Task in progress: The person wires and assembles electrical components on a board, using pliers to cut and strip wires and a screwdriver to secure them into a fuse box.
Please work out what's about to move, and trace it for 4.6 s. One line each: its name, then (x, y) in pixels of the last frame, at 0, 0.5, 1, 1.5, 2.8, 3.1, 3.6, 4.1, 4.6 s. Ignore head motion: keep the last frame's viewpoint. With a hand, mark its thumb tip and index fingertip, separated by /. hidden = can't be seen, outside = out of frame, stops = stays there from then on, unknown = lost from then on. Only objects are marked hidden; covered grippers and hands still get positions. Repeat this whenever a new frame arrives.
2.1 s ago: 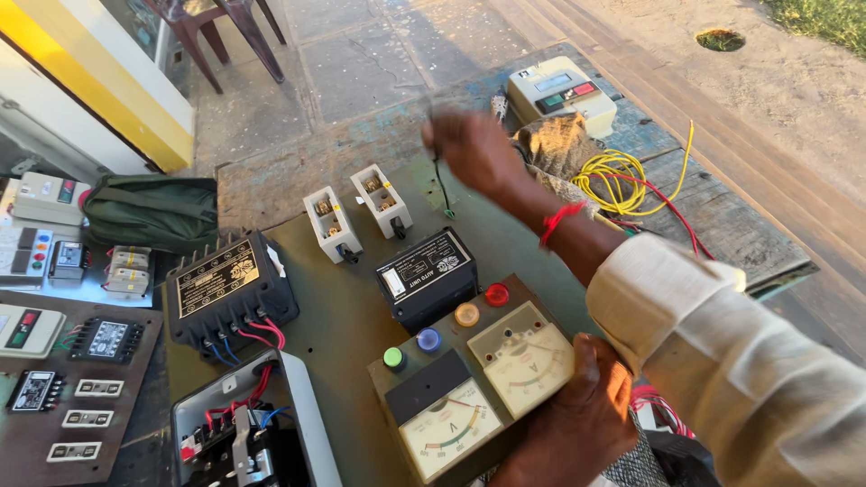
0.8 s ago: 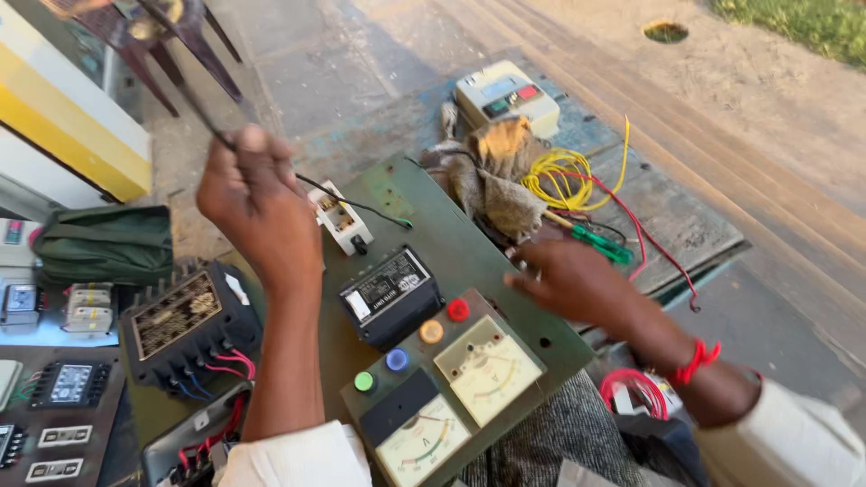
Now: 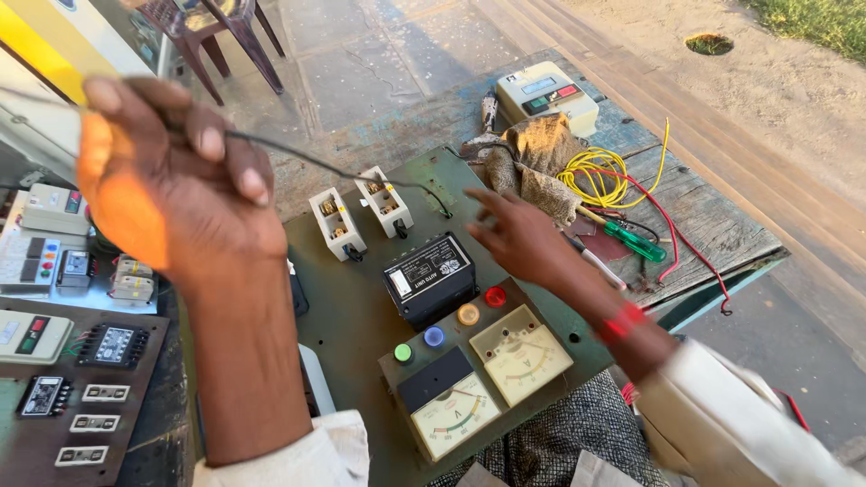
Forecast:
green metal board with electrical components: (355, 341) (355, 341) (355, 341) (356, 347) (299, 324) (302, 324) (296, 327) (309, 327) (316, 325)
long black wire: (176, 122) (443, 169) (426, 224) stops
left hand: (99, 102)/(176, 120) (329, 239)/(348, 249) (427, 308)/(389, 246) (441, 328)/(460, 236) (372, 257)/(343, 185) (364, 270)/(331, 202) (338, 268)/(307, 228) (211, 309)/(156, 277) (153, 321)/(148, 311)
right hand: (475, 235)/(473, 198) (436, 173)/(439, 187) (492, 320)/(492, 276) (508, 425)/(550, 314) (434, 263)/(451, 221) (419, 274)/(444, 220) (421, 283)/(445, 227) (421, 292)/(452, 230) (427, 276)/(463, 230)

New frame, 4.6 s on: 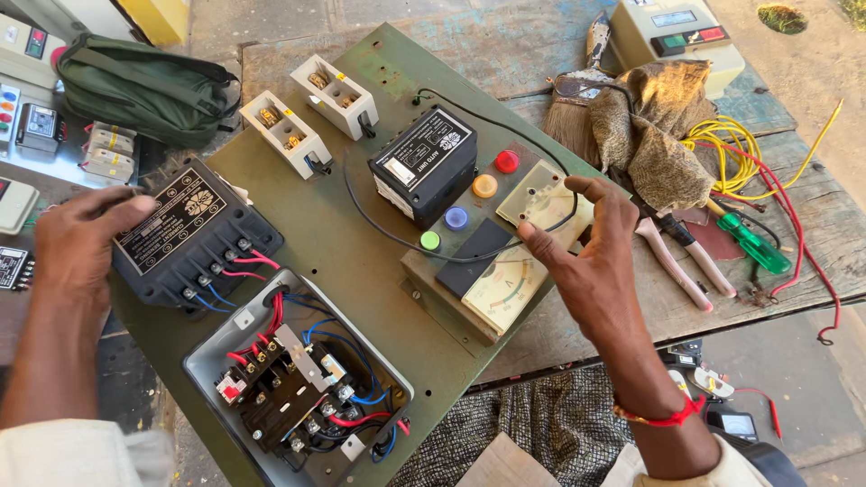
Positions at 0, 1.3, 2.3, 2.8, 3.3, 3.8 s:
green metal board with electrical components: (360, 257) (389, 254) (412, 241) (438, 238) (427, 235) (398, 231)
long black wire: (566, 170) (566, 170) (566, 170) (566, 170) (362, 41) (314, 46)
left hand: (151, 210)/(144, 196) (228, 423)/(202, 416) (297, 441)/(292, 429) (414, 446)/(400, 437) (263, 201)/(255, 184) (228, 176)/(239, 184)
right hand: (519, 230)/(570, 182) (470, 84)/(458, 51) (432, 68)/(445, 32) (404, 64)/(406, 35) (426, 60)/(434, 54) (439, 316)/(436, 258)

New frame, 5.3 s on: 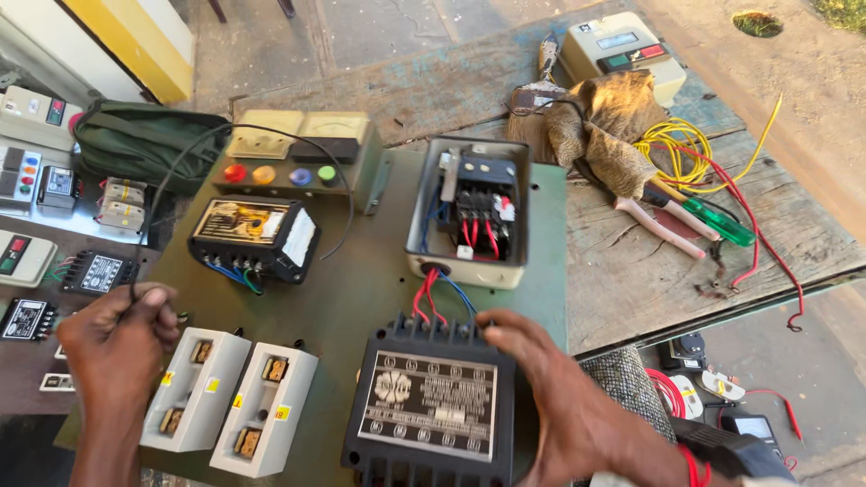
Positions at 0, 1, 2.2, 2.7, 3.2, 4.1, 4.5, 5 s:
green metal board with electrical components: (349, 295) (380, 276) (386, 297) stops
long black wire: (237, 126) (233, 150) (263, 194) (256, 185) (266, 178) (310, 179) (322, 179) (323, 188)
short green wire: hidden hidden hidden (357, 340) (353, 338) (352, 322) (350, 317) (350, 338)
left hand: (160, 292)/(171, 293) (218, 341)/(228, 340) (332, 379)/(317, 327) (341, 369)/(332, 341) (328, 357)/(325, 348) (317, 358)/(321, 349) (328, 357)/(326, 347) (325, 357)/(328, 351)
right hand: outside/(491, 325) (584, 374)/(518, 238) (391, 375)/(377, 333) (343, 346)/(345, 337) (336, 350)/(340, 342) (340, 293)/(350, 285) (332, 305)/(341, 286) (342, 349)/(341, 339)

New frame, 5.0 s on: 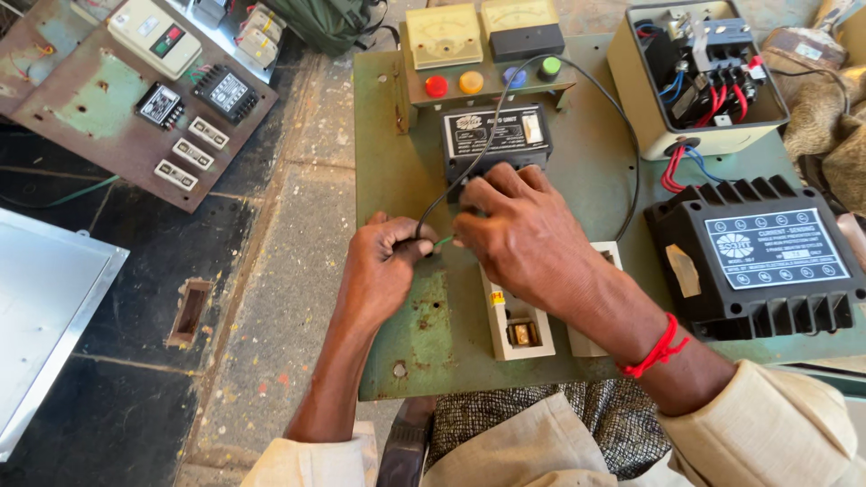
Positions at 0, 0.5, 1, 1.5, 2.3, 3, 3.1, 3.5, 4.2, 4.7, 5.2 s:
long black wire: (525, 65) (515, 59) (510, 59) (514, 58) (527, 51) (582, 20) (615, 53) (621, 71) (656, 93) (694, 40) (662, 99)
short green wire: (445, 242) (450, 244) (436, 220) (445, 225) (461, 228) (462, 213) (467, 228) (465, 242) (470, 231) (486, 205) (480, 215)
left hand: (428, 247)/(433, 243) (419, 236)/(420, 213) (423, 250)/(433, 243) (435, 243)/(437, 241) (444, 241)/(443, 196) (448, 230)/(456, 228) (447, 239)/(457, 234) (444, 245)/(450, 245) (450, 238)/(457, 236) (468, 219)/(475, 214) (479, 217)/(480, 210)
right hand: (466, 244)/(470, 233) (472, 231)/(494, 232) (430, 192)/(465, 204) (443, 202)/(486, 207) (469, 211)/(519, 214) (532, 126)/(511, 108) (565, 148)/(547, 138) (531, 223)/(517, 204) (536, 180)/(533, 164) (750, 54)/(769, 43) (709, 115)/(701, 118)

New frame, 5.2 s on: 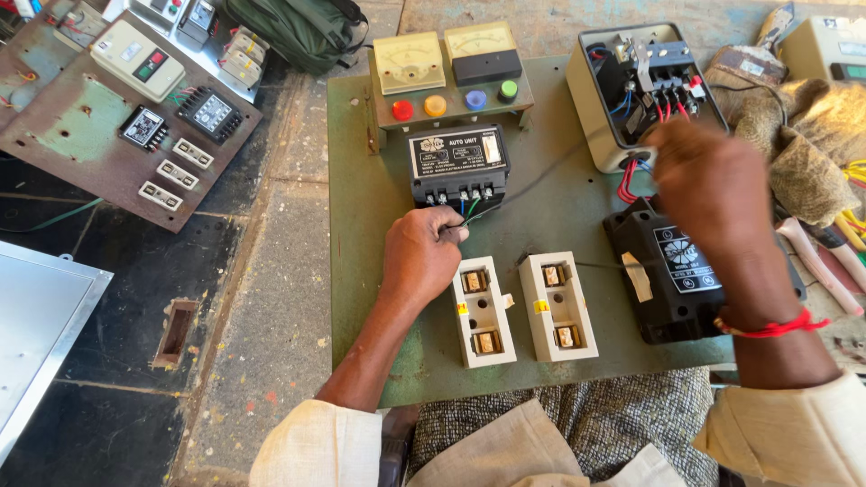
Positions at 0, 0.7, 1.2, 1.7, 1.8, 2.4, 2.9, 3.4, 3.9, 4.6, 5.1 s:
long black wire: (629, 116) (650, 89) (631, 64) (619, 83) (616, 80) (608, 76) stops
short green wire: (460, 229) (485, 228) (475, 234) (583, 301) (624, 326) outside stops
white ceramic fuse carrier with yellow label: hidden hidden hidden hidden hidden hidden hidden hidden hidden (778, 464) (728, 454)
left hand: (460, 230)/(461, 223) (464, 238)/(469, 229) (455, 236)/(462, 230) (461, 236)/(468, 230) (444, 238)/(453, 229) (379, 283)/(327, 232) (353, 307)/(314, 257) (358, 288)/(341, 247) outside (814, 484)/(807, 469) (814, 482)/(793, 465)
right hand: (668, 132)/(661, 135) (704, 92)/(717, 95) (742, 96)/(770, 47) (490, 252)/(481, 234) (491, 255)/(482, 240) (462, 285)/(475, 238) (435, 334)/(454, 255) (446, 343)/(463, 265) (830, 434)/outside outside/(776, 482) (713, 458)/(735, 462)

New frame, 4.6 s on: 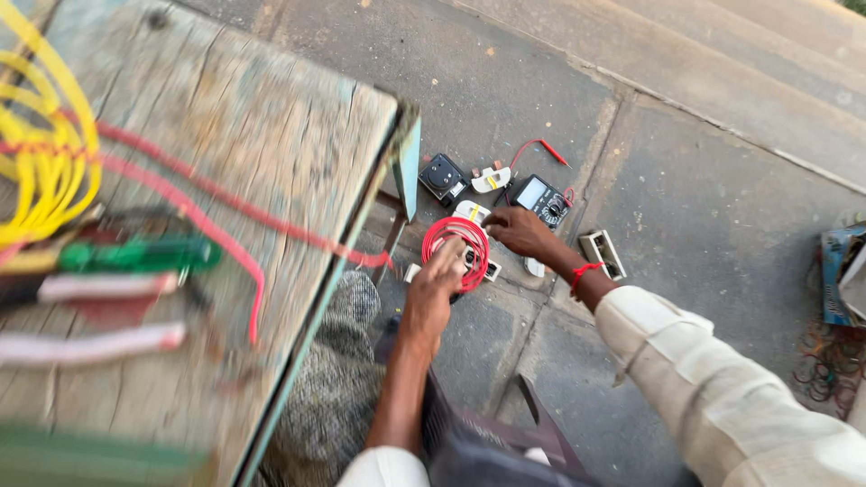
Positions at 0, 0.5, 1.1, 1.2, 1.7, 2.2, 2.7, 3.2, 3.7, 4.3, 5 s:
white ceramic fuse carrier with yellow label: (471, 214) (470, 210) (459, 227) (459, 231) (489, 253) (663, 399) outside outside outside outside outside
white ceramic fuse base: (474, 264) (474, 264) (461, 271) (459, 272) (446, 279) (592, 323) outside outside outside outside outside
green-handled screwdriver: (101, 257) (101, 257) (101, 257) (101, 257) (101, 257) (101, 257) (101, 257) (101, 257) (101, 257) (101, 257) outside
left hand: (460, 266)/(458, 240) (463, 256)/(457, 238) (433, 317)/(429, 315) (436, 307)/(433, 306) (451, 264)/(443, 244) (651, 389)/(602, 357) unknown
right hand: (490, 228)/(485, 224) (466, 230)/(480, 205) (456, 236)/(471, 219) (457, 242)/(470, 221) (492, 279)/(511, 266) (649, 460)/(658, 355) outside unknown

